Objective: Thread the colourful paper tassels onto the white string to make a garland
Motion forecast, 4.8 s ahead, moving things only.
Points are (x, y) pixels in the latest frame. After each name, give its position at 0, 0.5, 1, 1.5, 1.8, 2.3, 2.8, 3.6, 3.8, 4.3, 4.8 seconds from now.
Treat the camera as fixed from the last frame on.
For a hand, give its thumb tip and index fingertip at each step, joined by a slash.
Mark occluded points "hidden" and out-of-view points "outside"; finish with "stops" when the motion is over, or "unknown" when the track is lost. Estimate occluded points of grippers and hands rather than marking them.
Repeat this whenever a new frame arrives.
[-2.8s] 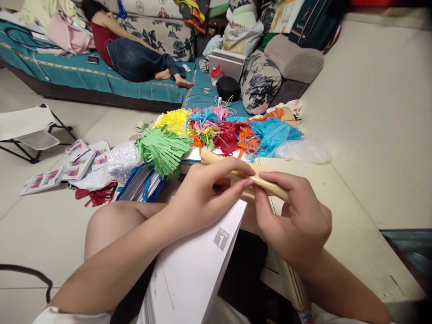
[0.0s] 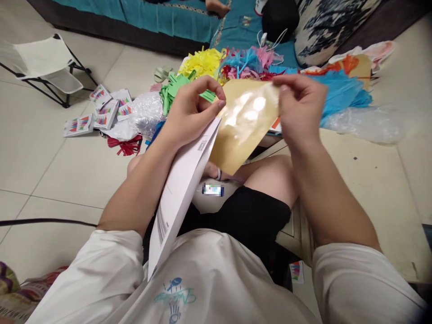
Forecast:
yellow sticker backing sheet: (244, 121) (318, 145) (370, 162) stops
white tassel garland package: (182, 193) (166, 186) (177, 193) (182, 188) (181, 187) (176, 191) (185, 197) (234, 208) (238, 200) stops
left hand: (231, 101)/(218, 101) (228, 92)/(216, 99) (237, 113)/(229, 119) (225, 121)/(217, 125) (226, 122)/(220, 124) (228, 115)/(219, 123) (233, 118)/(226, 124) (251, 144)/(250, 139) (237, 156)/(231, 150) (240, 160)/(236, 159) (238, 161)/(233, 163)

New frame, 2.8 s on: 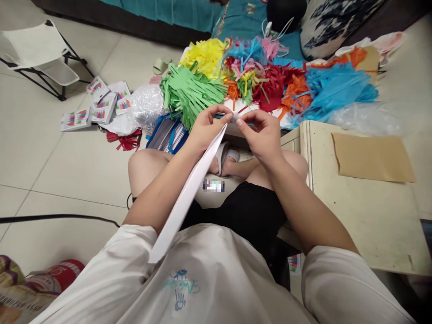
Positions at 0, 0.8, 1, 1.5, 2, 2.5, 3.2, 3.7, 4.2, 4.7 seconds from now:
white tassel garland package: (189, 192) (237, 203) (242, 195) (245, 194) (243, 194) (243, 194) (243, 197) (247, 193) (245, 189) (251, 181)
left hand: (239, 111)/(231, 117) (256, 138)/(255, 134) (242, 151)/(235, 145) (244, 155)/(240, 154) (243, 157)/(236, 158) (244, 159)/(237, 158) (245, 162)/(238, 157) (240, 147)/(234, 149) (242, 142)/(235, 142) (246, 120)/(247, 132)
right hand: (233, 118)/(239, 123) (253, 153)/(273, 123) (261, 151)/(284, 120) (271, 146)/(273, 142) (245, 161)/(250, 166) (246, 161)/(249, 167) (245, 159)/(252, 153) (254, 157)/(253, 151) (254, 152)/(252, 156) (286, 133)/(274, 150)

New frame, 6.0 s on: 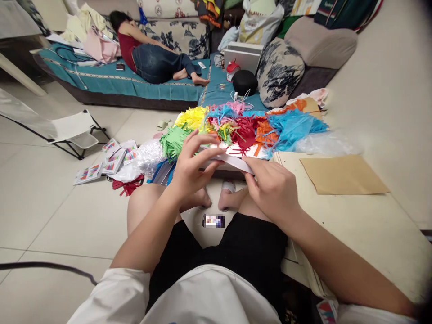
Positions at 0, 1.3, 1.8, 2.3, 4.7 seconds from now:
white tassel garland package: (233, 162) (254, 199) (252, 205) (244, 184) (421, 159)
left hand: (220, 159)/(226, 151) (229, 220)/(239, 225) (238, 216)/(251, 207) (205, 200)/(216, 190) (237, 209)/(234, 191)
right hand: (248, 172)/(242, 159) (267, 222)/(265, 208) (257, 220)/(253, 216) (277, 192)/(283, 165) (393, 206)/(403, 190)

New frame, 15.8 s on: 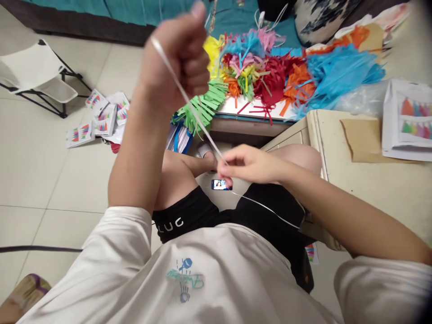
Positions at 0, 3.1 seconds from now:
white string: (215, 147) (194, 156)
right hand: (215, 176)/(221, 180) (262, 202)/(263, 199)

